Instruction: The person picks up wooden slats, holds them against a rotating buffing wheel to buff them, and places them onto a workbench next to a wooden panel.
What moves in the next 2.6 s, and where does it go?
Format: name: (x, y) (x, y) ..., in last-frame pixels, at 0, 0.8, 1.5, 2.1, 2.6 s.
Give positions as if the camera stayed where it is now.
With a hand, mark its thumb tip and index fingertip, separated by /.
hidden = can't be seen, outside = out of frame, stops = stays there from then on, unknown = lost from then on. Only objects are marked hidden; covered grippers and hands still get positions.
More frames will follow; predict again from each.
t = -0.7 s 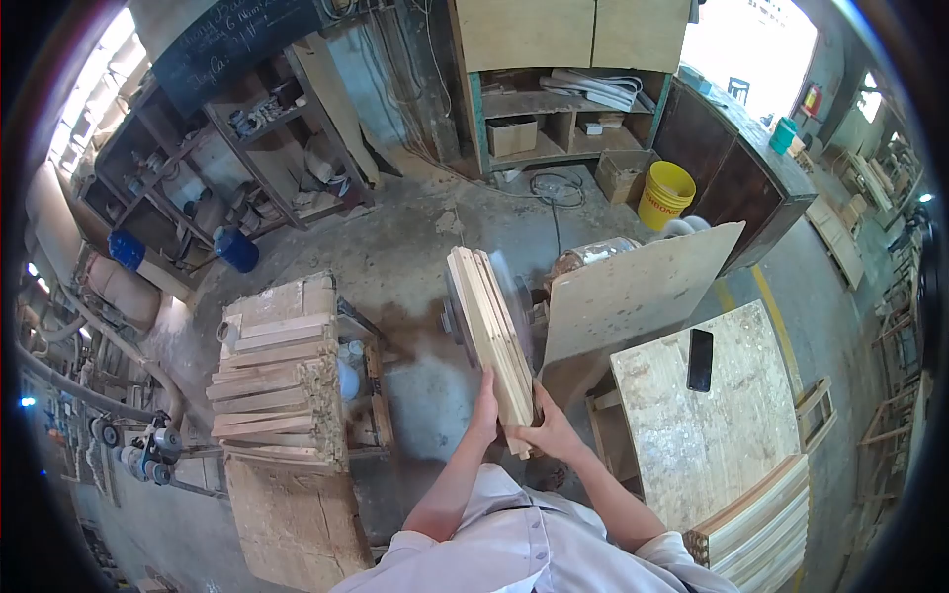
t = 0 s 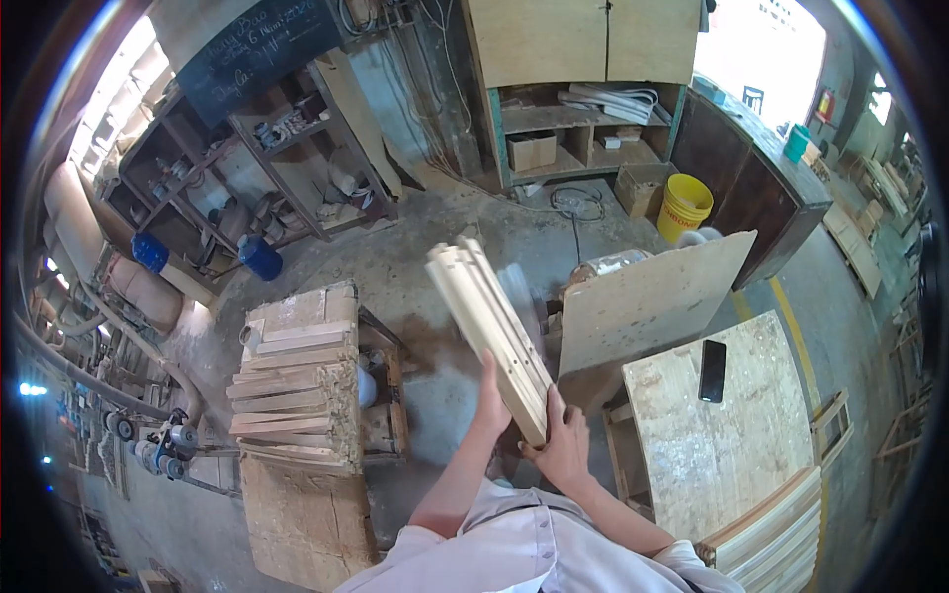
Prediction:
bundle of wooden slats: (494, 338) (511, 372) (525, 367) (654, 424) (686, 440)
left hand: (485, 353)/(516, 344) (467, 367)/(512, 349) (480, 361)/(526, 345) (638, 400)/(671, 405) (667, 443)/(658, 445)
right hand: (528, 447)/(558, 388) (517, 314)/(518, 301) (526, 311)/(535, 296) (639, 487)/(687, 441) (682, 487)/(716, 450)

